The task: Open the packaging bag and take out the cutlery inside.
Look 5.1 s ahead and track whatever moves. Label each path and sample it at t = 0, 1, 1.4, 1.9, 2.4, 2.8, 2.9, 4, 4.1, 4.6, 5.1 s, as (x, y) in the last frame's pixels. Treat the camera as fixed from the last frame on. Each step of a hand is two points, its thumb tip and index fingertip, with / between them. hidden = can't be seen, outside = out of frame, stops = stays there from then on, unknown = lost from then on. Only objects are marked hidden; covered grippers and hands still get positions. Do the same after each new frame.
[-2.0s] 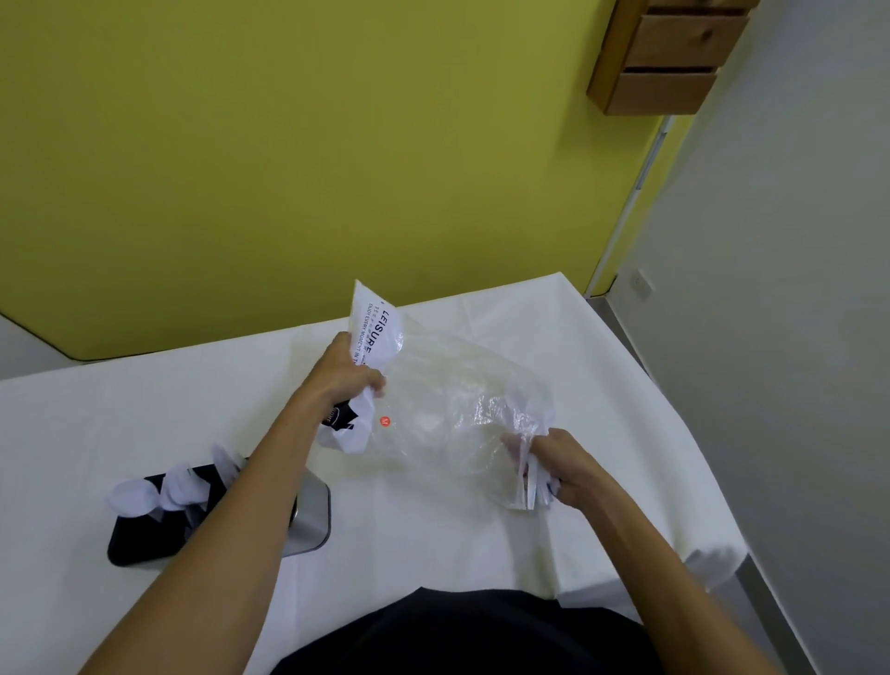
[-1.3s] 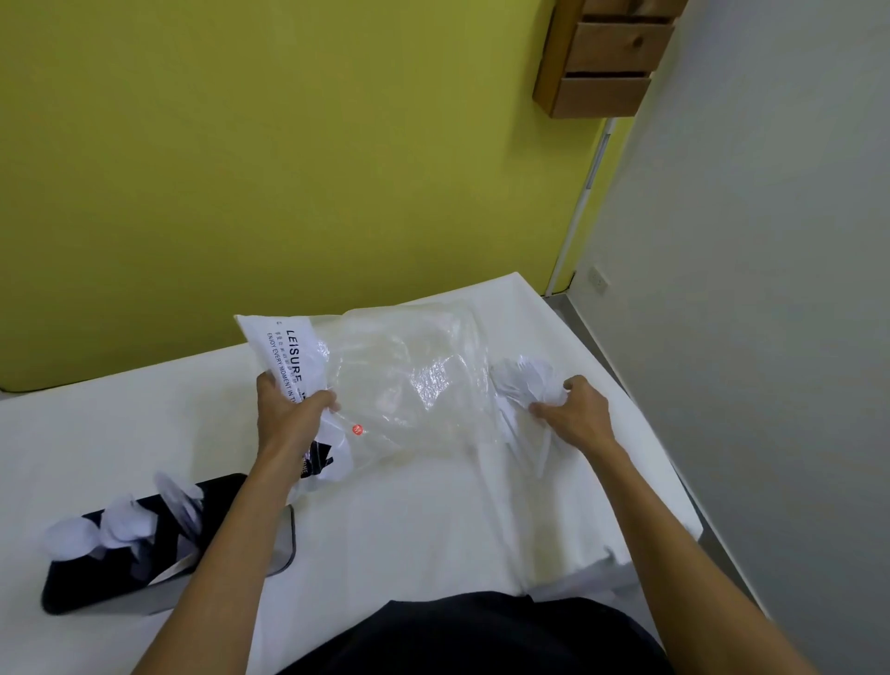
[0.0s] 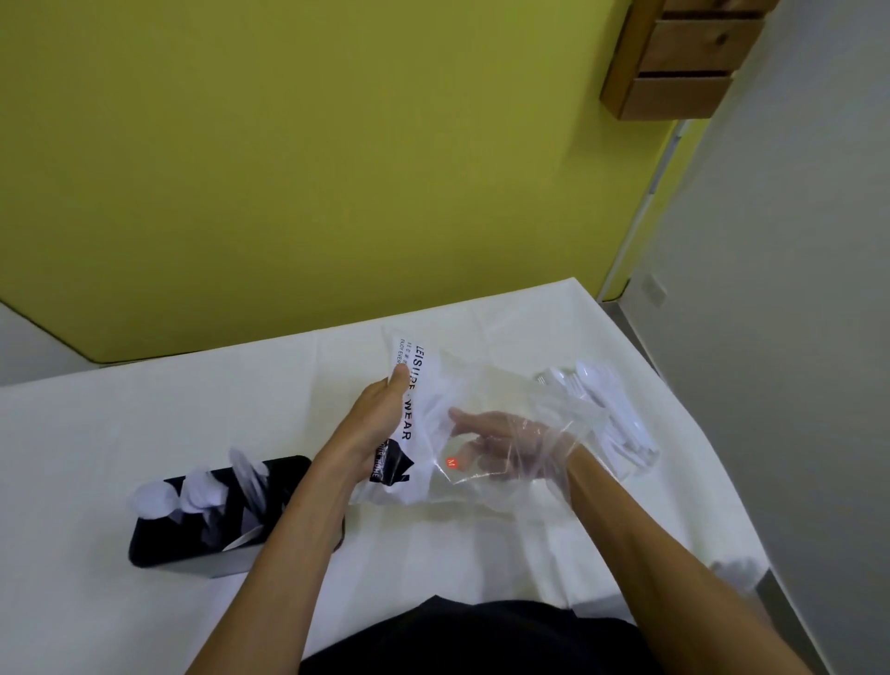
clear plastic packaging bag: (473, 431) (476, 424) (476, 419) (470, 415) (435, 403) (432, 394) (433, 401) (403, 395) (400, 393) (379, 366) (203, 383)
bunch of white plastic cutlery, mostly knives: hidden (442, 436) (465, 429) (487, 420) (540, 423) (538, 414) (528, 429) stops
left hand: (402, 368)/(428, 390) (403, 390)/(409, 391) (396, 381)/(389, 390) (410, 384)/(390, 384) (363, 359)/(344, 362) (383, 354)/(355, 364) (408, 369)/(371, 360) (366, 368)/(344, 346) (360, 364)/(336, 343) (290, 329)/(269, 309) outside
right hand: (453, 413)/(449, 444) (431, 416)/(419, 431) (434, 415)/(434, 425) (449, 414)/(461, 419) (513, 415)/(510, 431) (500, 403)/(500, 407) (484, 414)/(490, 422) (505, 426)/(544, 416) (513, 424)/(547, 423) (465, 402)/(454, 427) (241, 382)/(258, 371)

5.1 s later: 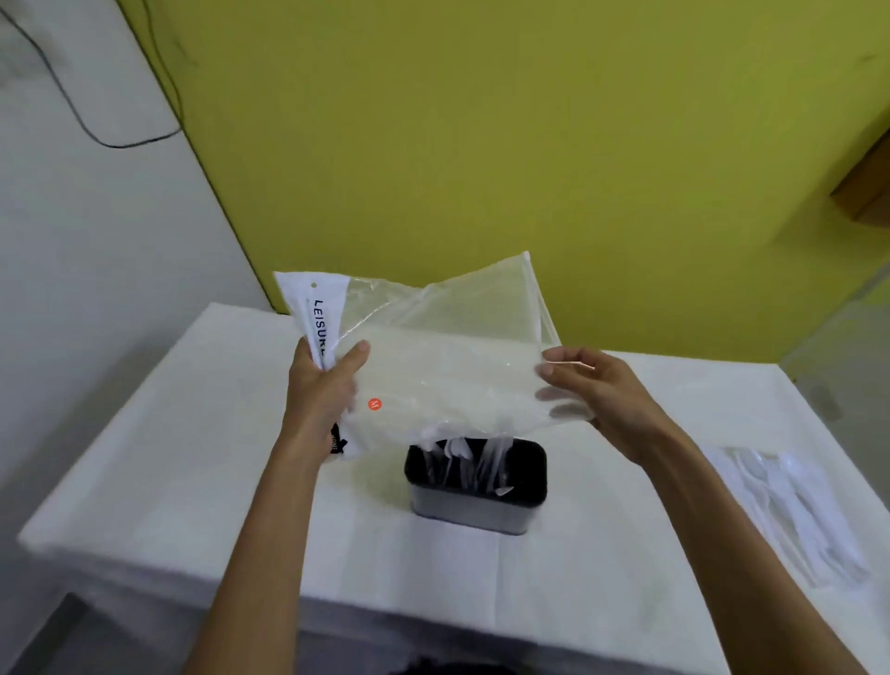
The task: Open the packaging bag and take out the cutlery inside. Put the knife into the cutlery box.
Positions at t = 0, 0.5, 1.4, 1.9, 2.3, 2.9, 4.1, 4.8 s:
clear plastic packaging bag: (424, 358) (317, 421) (291, 432) stops
bunch of white plastic cutlery, mostly knives: (737, 501) (737, 501) (737, 501) (737, 501) (737, 501) (737, 501) (711, 498) (682, 496)
bunch of white plastic forks: hidden hidden hidden hidden hidden (635, 474) (632, 498) (658, 501)
left hand: (363, 342)/(344, 330) (246, 482)/(159, 489) (438, 386)/(439, 372) (622, 449)/(627, 441) (656, 506)/(660, 500) (652, 466)/(632, 477) (636, 469)/(646, 467) (663, 476)/(675, 480)
right hand: (544, 369)/(544, 364) (371, 390)/(360, 384) (465, 374)/(474, 355) (650, 493)/(659, 477) (680, 527)/(686, 513) (677, 527)/(678, 532) (713, 517)/(717, 502) (687, 520)/(693, 498)

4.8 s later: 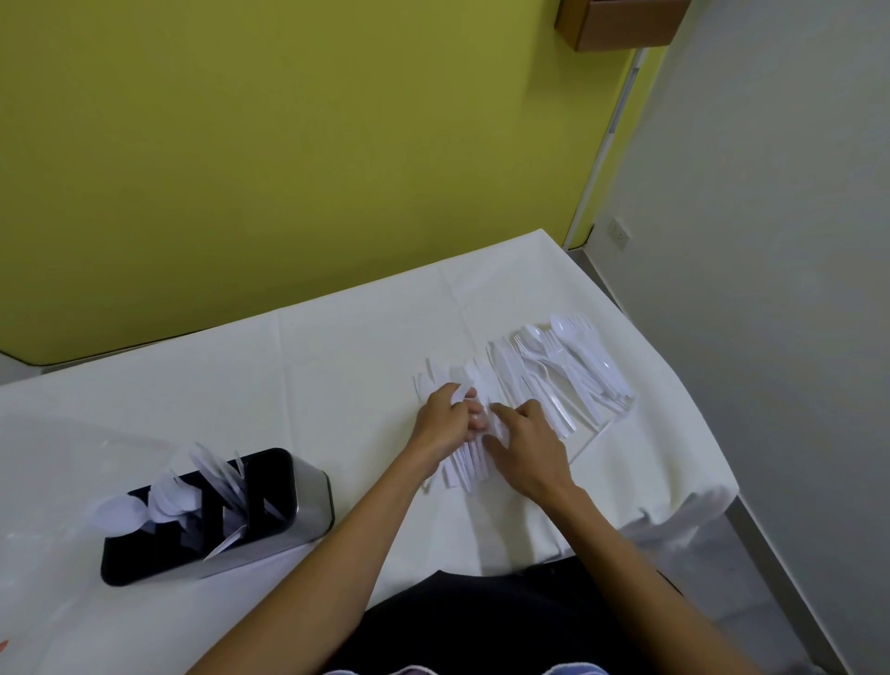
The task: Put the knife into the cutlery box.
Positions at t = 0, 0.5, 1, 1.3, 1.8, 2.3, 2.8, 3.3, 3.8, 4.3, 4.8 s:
bunch of white plastic forks: (462, 425) (477, 413) (470, 417) (467, 419) (455, 422) (468, 421) (477, 414) (471, 419) (471, 406) (470, 377) (306, 409)
left hand: (458, 398)/(473, 395) (477, 392)/(490, 389) (467, 397)/(477, 390) (488, 365)/(484, 384) (470, 370)/(468, 382) (475, 382)/(479, 393) (493, 366)/(490, 380) (475, 373)/(477, 376) (479, 347)/(480, 366) (451, 334)/(455, 335) (253, 329)/(288, 350)
right hand: (490, 430)/(495, 403) (503, 419)/(508, 397) (540, 418)/(545, 423) (502, 418)/(514, 423) (526, 411)/(529, 419) (554, 412)/(565, 407) (507, 403)/(516, 409) (546, 401)/(553, 395) (483, 417)/(495, 419) (515, 402)/(495, 398) (349, 442)/(317, 432)

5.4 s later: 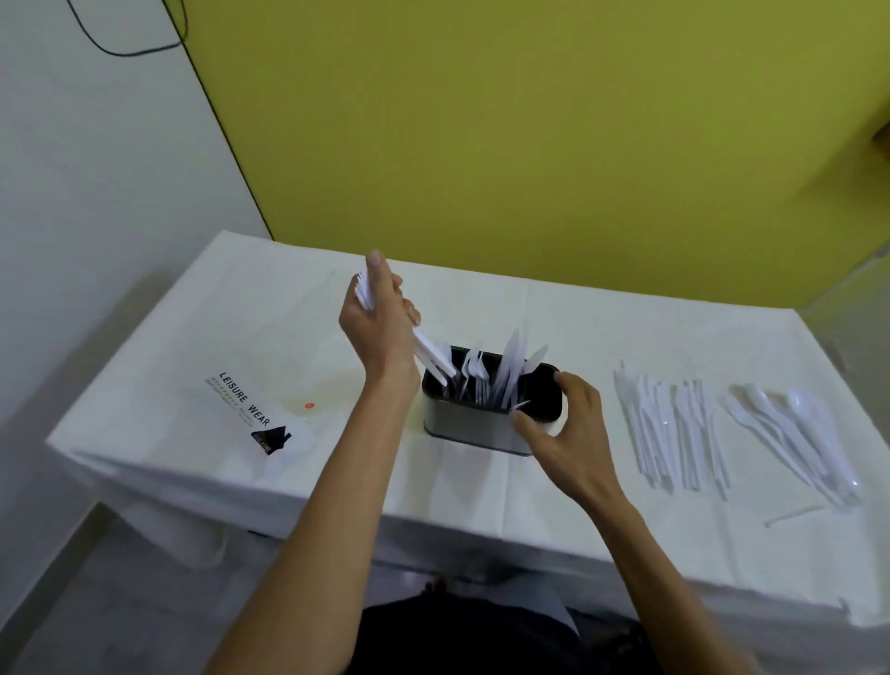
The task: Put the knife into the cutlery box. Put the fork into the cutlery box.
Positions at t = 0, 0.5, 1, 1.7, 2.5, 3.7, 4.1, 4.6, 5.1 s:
bunch of white plastic spoons and forks: (800, 443) (800, 443) (800, 443) (800, 443) (800, 443) (800, 443) (810, 431) (832, 429) (832, 429)
bunch of white plastic forks: (410, 334) (463, 340) (495, 360) (486, 362) hidden (473, 373) stops
bunch of white plastic forks: hidden hidden hidden hidden hidden (713, 426) (695, 428) (694, 430) (686, 433)
white plastic spoon: hidden hidden hidden hidden hidden hidden (783, 421) (743, 434) (778, 432)
left hand: (375, 256)/(397, 289) (465, 297)/(474, 326) (500, 342)/(483, 321) (494, 355)/(491, 319) (537, 354)/(540, 310) (725, 415)/(716, 420) (701, 402)/(709, 406) (704, 411)/(714, 415) (696, 408)/(705, 415)
right hand: (518, 416)/(547, 380) (523, 367)/(529, 392) (523, 359)/(528, 394) (521, 362)/(525, 381) (550, 375)/(543, 388) (759, 460)/(755, 462) (801, 459)/(809, 450) (770, 463)/(778, 460) (755, 467)/(758, 469)

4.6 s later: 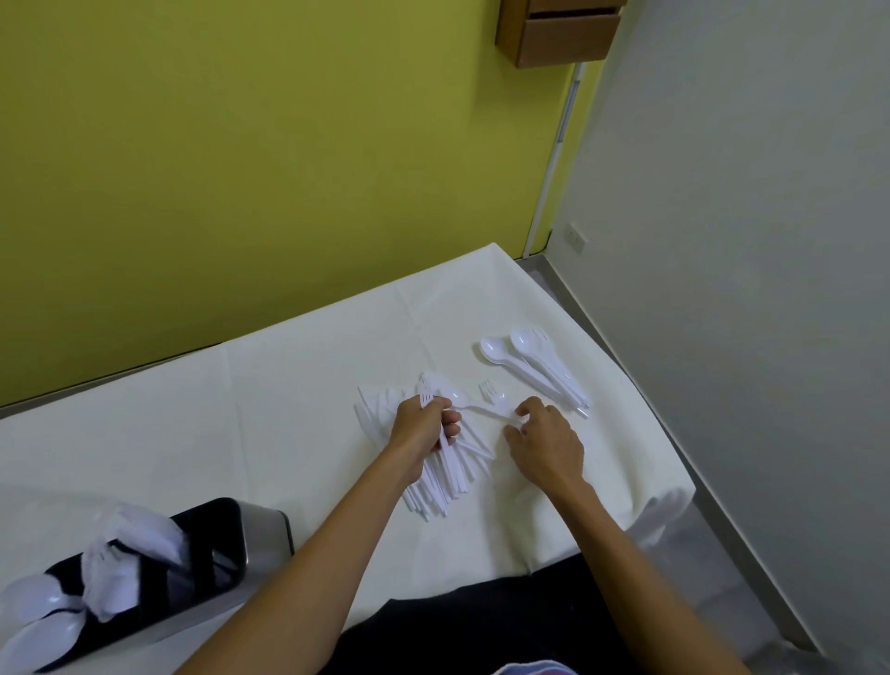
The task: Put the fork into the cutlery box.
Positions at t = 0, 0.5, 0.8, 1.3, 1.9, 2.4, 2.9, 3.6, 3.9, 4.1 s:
bunch of white plastic spoons and forks: (540, 369) (540, 369) (540, 369) (536, 363) (524, 365) (502, 378) (498, 383) (496, 391) stops
bunch of white plastic forks: (439, 434) (433, 442) (449, 442) (432, 433) (430, 433) (428, 431) (421, 429) (430, 428) stops
white plastic spoon: (484, 408) (501, 398) (468, 397) (466, 418) (466, 418) hidden hidden hidden hidden hidden
left hand: (441, 409)/(450, 408) (432, 411)/(443, 413) (455, 394)/(455, 415) (411, 409)/(413, 402) (415, 414)/(423, 400) (420, 417)/(430, 403) (412, 415)/(429, 399) (436, 370)/(420, 393) (406, 398)/(417, 393) (418, 401)/(430, 388)
right hand: (513, 424)/(522, 413) (498, 444)/(503, 441) (470, 449)/(474, 458) (527, 398)/(531, 380) (545, 391)/(549, 362) (515, 425)/(494, 403) (504, 405)/(510, 387) (470, 432)/(470, 433) (524, 374)/(531, 361) (564, 380)/(571, 379)

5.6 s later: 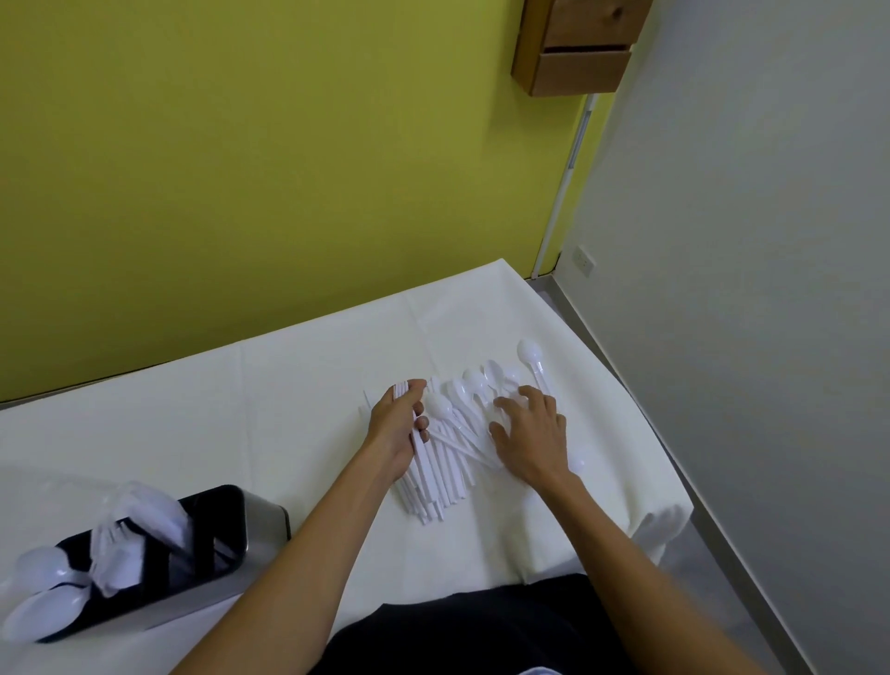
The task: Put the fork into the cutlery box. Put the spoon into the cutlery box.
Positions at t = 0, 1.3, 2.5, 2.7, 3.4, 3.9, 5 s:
bunch of white plastic forks: (417, 436) outside outside outside (105, 557) (126, 532) (120, 565)
left hand: (423, 390)/(426, 391) outside outside outside (86, 542)/(91, 532) (122, 515)/(106, 511) (382, 469)/(394, 458)
right hand: (496, 421)/(502, 396) (211, 527)/(187, 516) (204, 532)/(199, 497) (202, 530)/(197, 498) (195, 533)/(190, 509) (201, 526)/(178, 518) (480, 449)/(472, 433)

